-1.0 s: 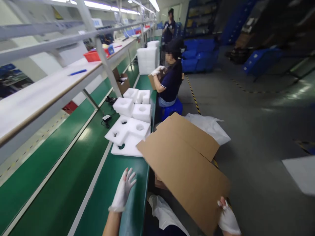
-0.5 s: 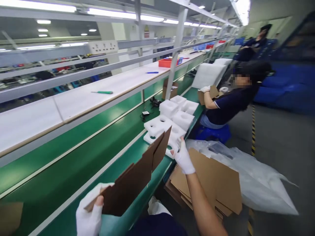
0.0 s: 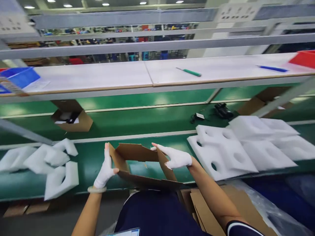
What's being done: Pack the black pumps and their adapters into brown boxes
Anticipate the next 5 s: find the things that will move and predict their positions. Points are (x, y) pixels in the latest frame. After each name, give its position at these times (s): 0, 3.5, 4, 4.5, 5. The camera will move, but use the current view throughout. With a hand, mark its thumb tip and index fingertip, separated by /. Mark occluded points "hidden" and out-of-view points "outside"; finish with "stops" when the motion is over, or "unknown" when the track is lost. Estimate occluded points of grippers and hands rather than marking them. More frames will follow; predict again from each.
brown cardboard box: (143, 167) (133, 154) stops
white foam block with round hole: (209, 134) (209, 133) (216, 130) (172, 146) (175, 148)
right hand: (165, 164)/(152, 142) (207, 128)/(205, 128) (230, 128)/(227, 128) (193, 142)/(178, 141) (184, 143)/(181, 141)

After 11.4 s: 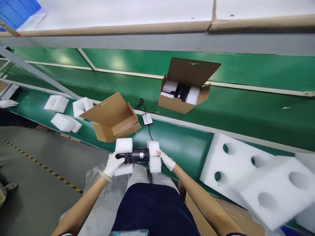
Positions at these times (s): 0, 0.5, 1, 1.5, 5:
white foam block with round hole: (154, 156) (151, 153) (145, 148) (146, 145) hidden
white U-shaped foam block: hidden (125, 154) (120, 147) (123, 146) (117, 154)
black pump: (137, 155) (137, 151) (130, 146) (132, 148) (129, 147)
right hand: (156, 149)/(153, 151) (154, 145)/(149, 144) (155, 148)/(153, 147) (158, 165)/(156, 168) unknown

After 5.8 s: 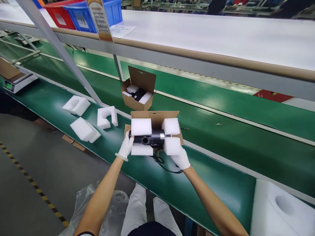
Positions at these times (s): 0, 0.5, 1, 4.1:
white foam block with round hole: hidden (170, 135) (165, 137) (160, 147)
white U-shaped foam block: (148, 153) (142, 130) (140, 133) (138, 144)
black pump: (162, 156) (155, 138) (152, 140) (143, 151)
black power adapter with white label: (181, 160) (181, 160) (181, 160) (143, 160)

